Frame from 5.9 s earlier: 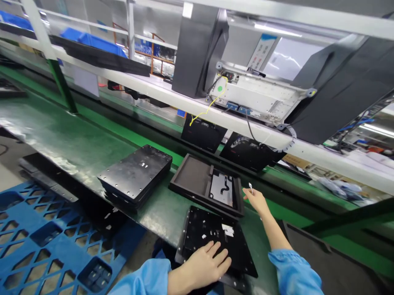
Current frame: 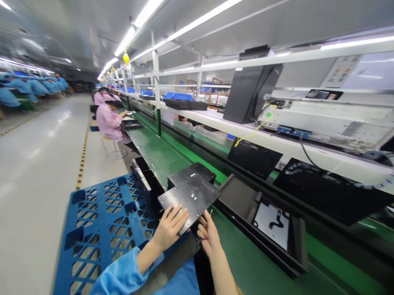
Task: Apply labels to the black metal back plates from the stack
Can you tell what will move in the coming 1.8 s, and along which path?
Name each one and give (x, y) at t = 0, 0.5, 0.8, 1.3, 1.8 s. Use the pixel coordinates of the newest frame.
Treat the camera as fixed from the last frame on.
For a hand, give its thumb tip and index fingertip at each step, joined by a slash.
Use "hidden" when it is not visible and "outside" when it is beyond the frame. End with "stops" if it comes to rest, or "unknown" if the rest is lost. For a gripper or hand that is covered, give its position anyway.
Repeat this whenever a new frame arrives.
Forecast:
black metal plate with small white marks: (188, 201) (219, 234) (228, 253) outside (256, 290)
left hand: (185, 226)/(190, 215) (199, 278)/(209, 273) unknown

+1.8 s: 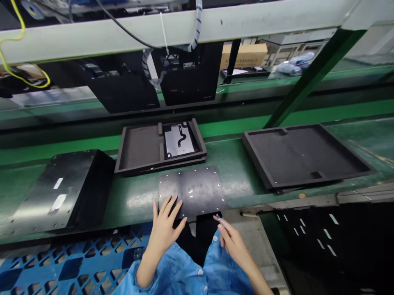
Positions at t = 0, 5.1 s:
black metal plate with small white marks: (191, 193) (185, 176)
left hand: (181, 216)/(183, 201) (207, 181)/(196, 170)

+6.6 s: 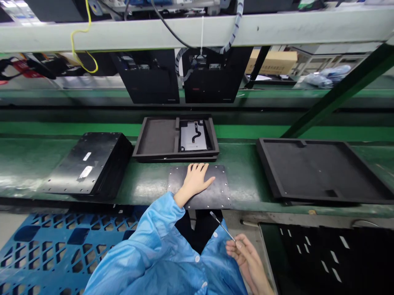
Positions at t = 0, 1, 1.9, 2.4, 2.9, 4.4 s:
black metal plate with small white marks: (199, 187) (199, 187) (199, 186) (199, 187) (198, 187) (185, 181)
thin metal pry tool: (222, 226) (219, 220) (216, 216) (217, 216) (218, 216) (192, 187)
left hand: (214, 177)/(208, 165) (214, 178)/(209, 165) (214, 177)/(208, 165) (214, 191)/(211, 169) (196, 212)/(211, 190) (195, 156)/(199, 157)
right hand: (237, 243)/(233, 240) (221, 227)/(215, 229) (216, 225)/(210, 228) (216, 224)/(211, 226) (220, 226)/(217, 234) (201, 199)/(192, 189)

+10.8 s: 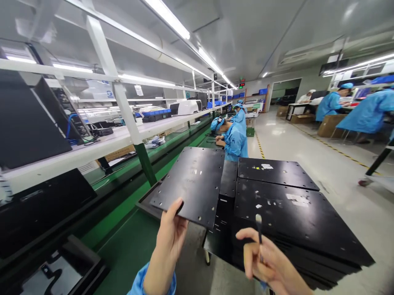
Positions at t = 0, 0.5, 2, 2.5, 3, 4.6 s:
black metal plate with small white marks: (192, 182) (212, 179) hidden hidden hidden hidden
thin metal pry tool: (260, 236) (233, 237) hidden hidden outside outside
left hand: (180, 199)/(176, 192) (208, 188)/(204, 187) outside unknown
right hand: (255, 242)/(235, 236) (233, 239)/(219, 246) unknown

